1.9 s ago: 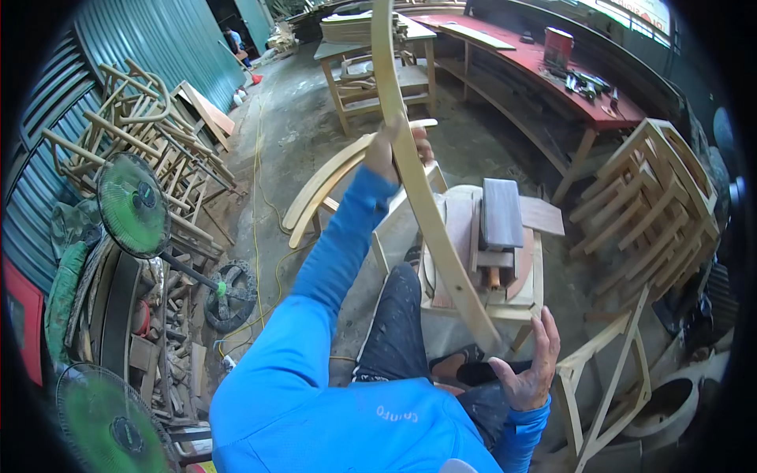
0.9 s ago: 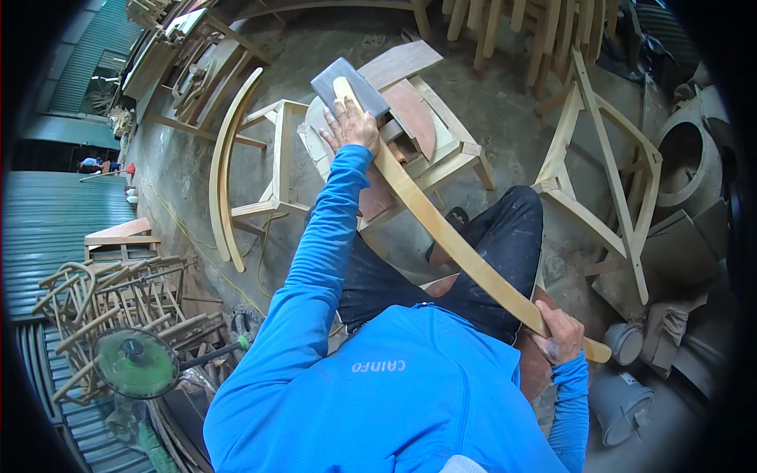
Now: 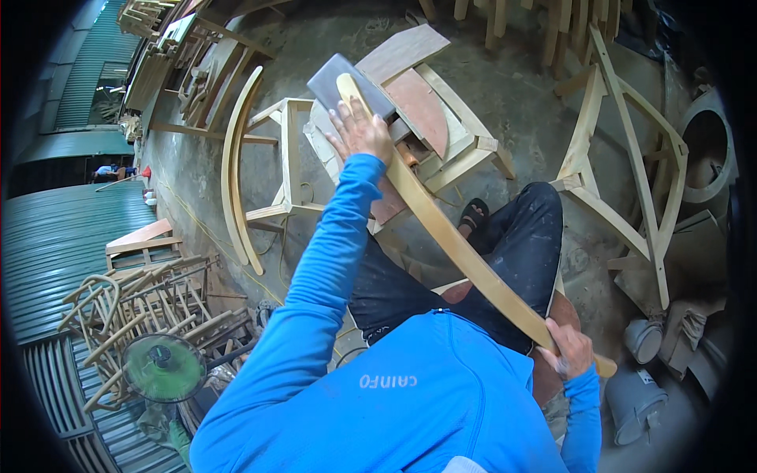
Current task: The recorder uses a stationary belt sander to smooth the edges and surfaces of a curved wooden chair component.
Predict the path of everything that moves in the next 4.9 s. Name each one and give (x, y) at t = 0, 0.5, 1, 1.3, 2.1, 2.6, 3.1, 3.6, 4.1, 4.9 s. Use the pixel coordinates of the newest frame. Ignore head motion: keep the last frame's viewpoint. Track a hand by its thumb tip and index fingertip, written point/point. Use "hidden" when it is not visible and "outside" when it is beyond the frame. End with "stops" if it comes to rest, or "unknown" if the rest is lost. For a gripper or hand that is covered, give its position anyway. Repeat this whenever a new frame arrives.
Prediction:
curved wooden chair rail: (444, 233) (440, 233) (397, 171) (374, 142) (414, 180) (372, 126) (372, 127) (387, 151) (337, 95) (307, 48)
left hand: (378, 118)/(350, 99) (362, 108)/(337, 90) (330, 72)/(309, 61) (309, 48)/(294, 40) (375, 111)/(344, 92) (338, 63)/(316, 51) (347, 82)/(319, 68) (366, 104)/(336, 88) (324, 55)/(303, 44) (307, 26)/(292, 21)
right hand: (542, 349)/(548, 317) (534, 339)/(541, 304) (515, 286)/(502, 252) (480, 242)/(462, 204) (538, 314)/(529, 280) (519, 277)/(505, 239) (510, 259)/(495, 218) (509, 284)/(502, 249) (433, 195)/(412, 170) (344, 96)/(332, 79)

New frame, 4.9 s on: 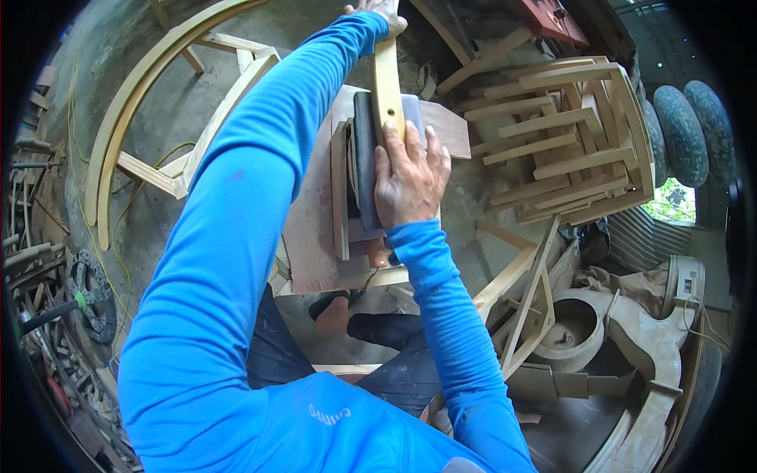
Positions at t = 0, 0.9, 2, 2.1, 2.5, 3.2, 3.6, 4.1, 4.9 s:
curved wooden chair rail: (386, 50) (404, 245) (367, 66) (373, 78) (409, 230) (321, 83) (369, 60) (391, 156) (411, 333)
left hand: (401, 23)/outside (412, 197)/(401, 150) (380, 26)/outside (388, 41)/(373, 5) (420, 191)/(415, 146) (390, 62)/(383, 31) (380, 19)/(378, 1) (399, 114)/(393, 71) (421, 297)/(406, 240)
right hand: (380, 154)/(389, 124) (410, 367)/(414, 354) (388, 175)/(382, 142) (400, 202)/(395, 171) (417, 356)/(418, 342) (392, 223)/(388, 201) (379, 149)/(379, 114) (415, 290)/(418, 264) (418, 427)/(440, 417)

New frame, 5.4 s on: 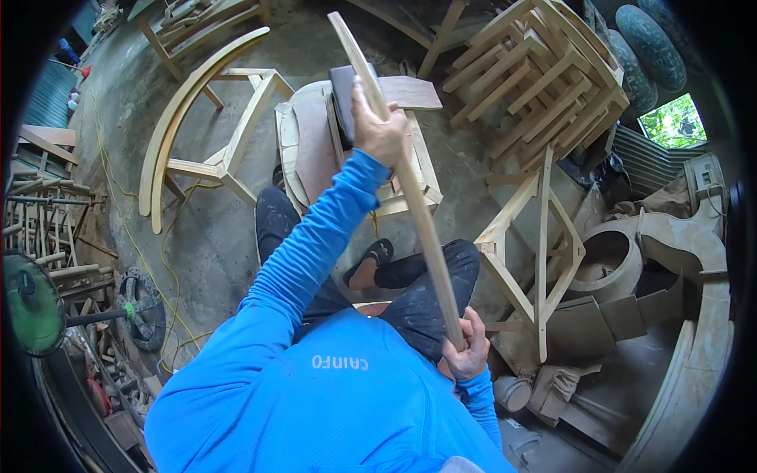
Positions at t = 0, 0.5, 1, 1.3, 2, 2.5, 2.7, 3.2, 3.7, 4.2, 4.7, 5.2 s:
curved wooden chair rail: (413, 195) (466, 219) (449, 226) (437, 182) (445, 229) (413, 154) (369, 109) (415, 196) (431, 132) (396, 248) (392, 239) (377, 219)
left hand: (404, 113)/(360, 80) (438, 156)/(416, 107) (410, 134)/(382, 103) (380, 86)/(353, 62) (404, 144)/(375, 111) (352, 62)/(325, 43) (295, 35)/(276, 21) (396, 192)/(428, 166) (536, 117)/(532, 70) (371, 103)/(342, 76) (360, 112)/(347, 86) (345, 84)/(337, 62)
right hand: (443, 338)/(462, 312) (466, 368)/(455, 364) (464, 398)/(461, 397) (466, 347)/(461, 353) (469, 400)/(461, 405) (454, 307)/(446, 321) (428, 250)/(423, 267) (464, 336)/(465, 335) (471, 288)/(537, 245) (451, 362)/(468, 344) (456, 360)/(469, 331) (439, 336)/(451, 304)

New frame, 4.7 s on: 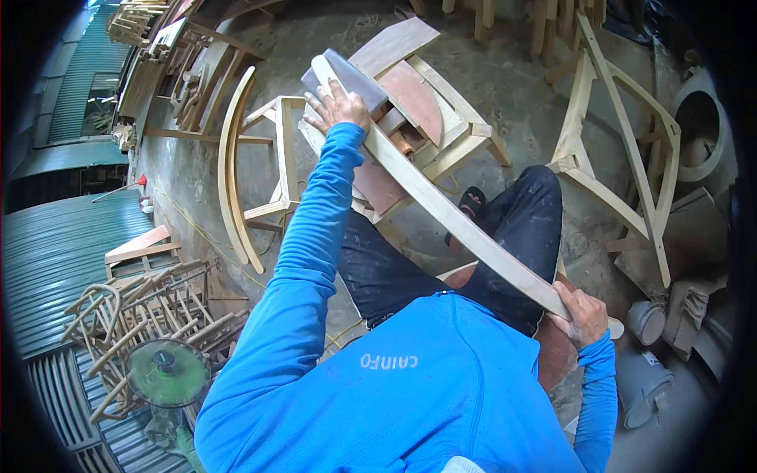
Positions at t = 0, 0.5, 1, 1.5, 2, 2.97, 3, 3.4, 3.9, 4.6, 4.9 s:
curved wooden chair rail: (438, 207) (417, 192) (424, 194) (417, 189) (367, 127) (383, 151) (381, 145) (339, 98) (376, 132) (323, 81) (304, 65)
left hand: (354, 95)/(328, 81) (327, 79)/(308, 65) (339, 84)/(315, 69) (344, 90)/(319, 75) (294, 44)/(282, 37) (338, 90)/(314, 74) (332, 84)/(308, 69) (299, 44)/(285, 37) (358, 98)/(327, 84) (313, 53)/(286, 49) (292, 43)/(279, 41)
right hand: (555, 317)/(560, 282) (527, 295)/(529, 256) (540, 308)/(541, 270) (551, 309)/(549, 271) (484, 219)/(465, 181) (525, 269)/(514, 235) (522, 263)/(511, 228) (448, 187)/(428, 151) (463, 217)/(448, 183) (393, 135)/(372, 116) (346, 103)/(328, 88)

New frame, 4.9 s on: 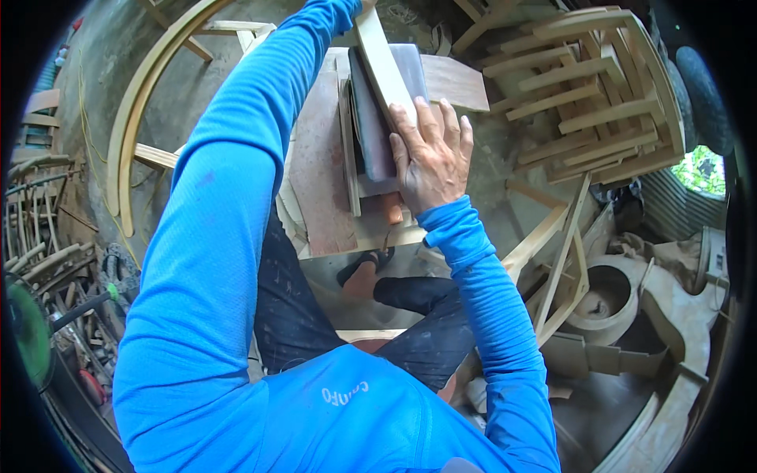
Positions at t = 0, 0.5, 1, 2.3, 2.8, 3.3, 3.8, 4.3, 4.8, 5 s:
curved wooden chair rail: (370, 33) (376, 27) (420, 216) (351, 19) (414, 186) (414, 320) (410, 303) (407, 321) (417, 312) (416, 304)
left hand: outside outside (426, 180)/(398, 128) outside (410, 132)/(389, 82) (412, 176)/(401, 123) (385, 116)/(372, 75) (388, 169)/(382, 121) (399, 168)/(396, 124) (402, 159)/(397, 110)
right hand: (397, 138)/(396, 105) (412, 143)/(410, 107) (461, 338)/(468, 324) (422, 161)/(411, 128) (463, 334)/(476, 312) (467, 422)/(474, 406) (472, 411)/(477, 392) (462, 418)/(470, 409) (474, 410)/(482, 403) (470, 408)/(480, 398)

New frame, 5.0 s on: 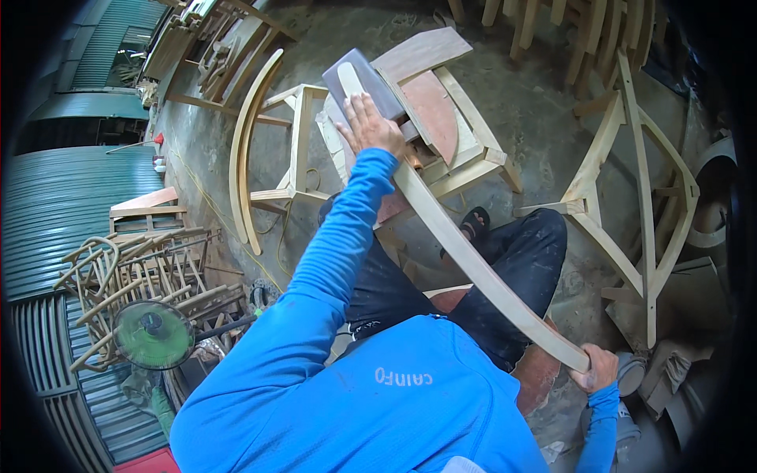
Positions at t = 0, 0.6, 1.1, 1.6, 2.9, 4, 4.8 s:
curved wooden chair rail: (444, 231) (387, 146) (354, 96) (318, 104) (369, 203) (442, 162) (394, 91)
left hand: (385, 123)/(361, 95) (327, 49)/(314, 37) (317, 36)/(301, 28) (310, 73)/(280, 79) (247, 135)/(262, 133) (387, 91)/(357, 70) (349, 42)/(334, 35)
right hand: (573, 367)/(583, 352) (533, 290)/(534, 247) (461, 200)/(457, 153) (447, 204)/(440, 165) (510, 307)/(482, 295) (517, 328)/(534, 308) (463, 211)/(471, 182)

